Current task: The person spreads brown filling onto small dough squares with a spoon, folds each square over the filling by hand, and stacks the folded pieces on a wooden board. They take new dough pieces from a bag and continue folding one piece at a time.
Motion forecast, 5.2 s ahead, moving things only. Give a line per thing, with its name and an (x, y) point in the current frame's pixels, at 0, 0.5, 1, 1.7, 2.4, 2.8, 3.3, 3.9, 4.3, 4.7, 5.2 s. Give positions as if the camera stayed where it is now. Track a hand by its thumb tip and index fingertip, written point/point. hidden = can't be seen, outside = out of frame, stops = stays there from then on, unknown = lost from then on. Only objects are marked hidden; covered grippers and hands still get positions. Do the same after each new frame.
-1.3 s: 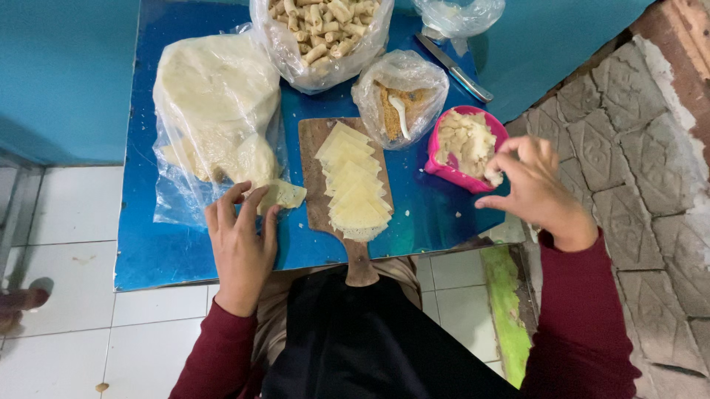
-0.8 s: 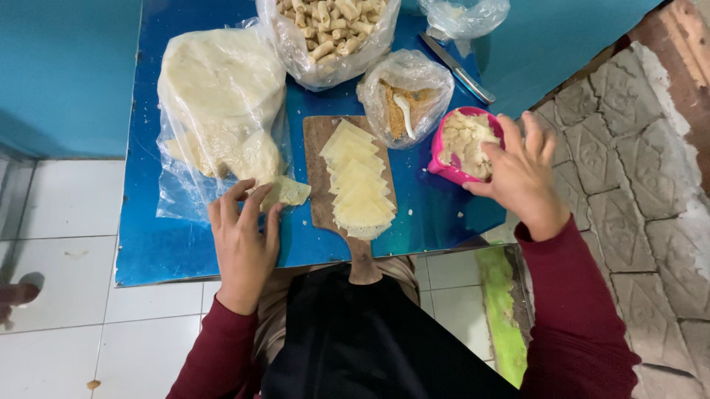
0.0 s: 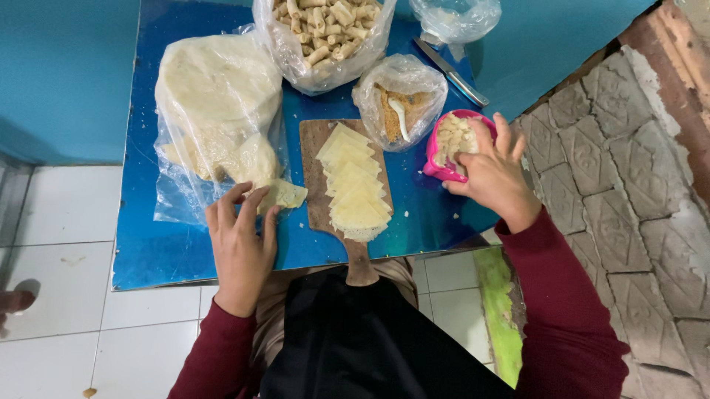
left hand: (274, 209)/(266, 189) (273, 208)/(266, 186) (270, 207)/(262, 185) (350, 208)/(340, 165) (346, 219)/(334, 177) (341, 211)/(330, 166) (337, 207)/(326, 163) (334, 200)/(321, 159) (334, 180)/(320, 145) (336, 183)/(321, 145) (332, 184)/(314, 146)
right hand: (447, 190)/(458, 162) (444, 184)/(458, 153) (444, 185)/(456, 157) (403, 211)/(370, 202) (410, 225)/(385, 195) (394, 207)/(351, 203) (384, 163)/(339, 148) (385, 136)/(341, 125) (391, 169)/(354, 152) (397, 156)/(365, 139) (376, 152)/(346, 136)

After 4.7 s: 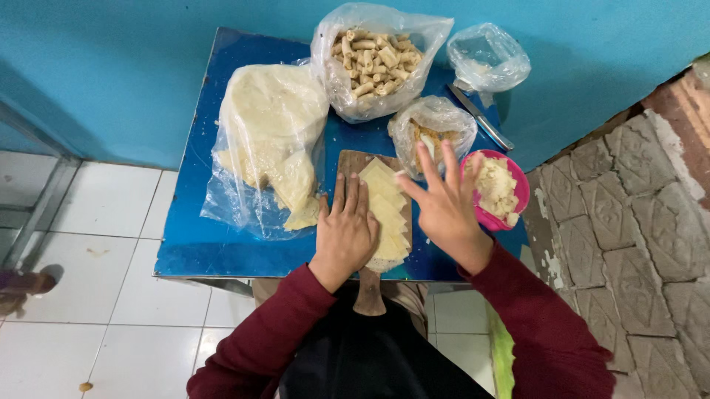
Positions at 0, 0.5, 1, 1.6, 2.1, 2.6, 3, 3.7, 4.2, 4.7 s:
left hand: (370, 215)/(361, 180) (366, 215)/(355, 181) (366, 215)/(357, 180) (363, 214)/(355, 177) (364, 212)/(354, 176) (361, 213)/(351, 177) (359, 213)/(349, 178) (357, 220)/(349, 187) stops
right hand: (427, 198)/(399, 180) (406, 192)/(382, 175) (410, 178)/(369, 173) (400, 176)/(379, 169) (398, 176)/(381, 159) (397, 163)/(380, 144) (412, 186)/(389, 182) (413, 252)/(380, 233) (408, 257)/(404, 243) (413, 249)/(369, 238)

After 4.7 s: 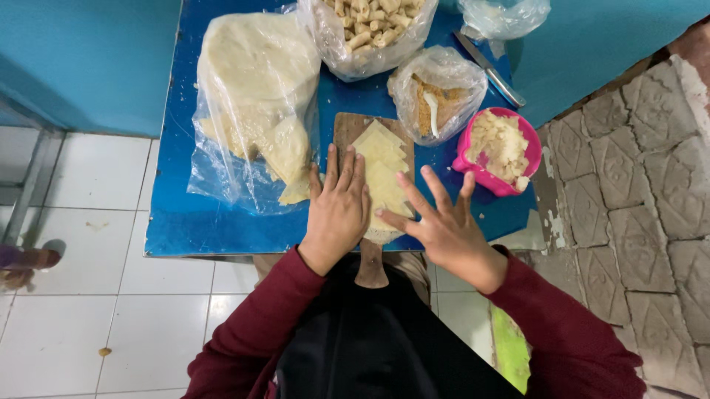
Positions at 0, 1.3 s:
right hand: (425, 219)/(379, 210) (407, 148)/(369, 128)

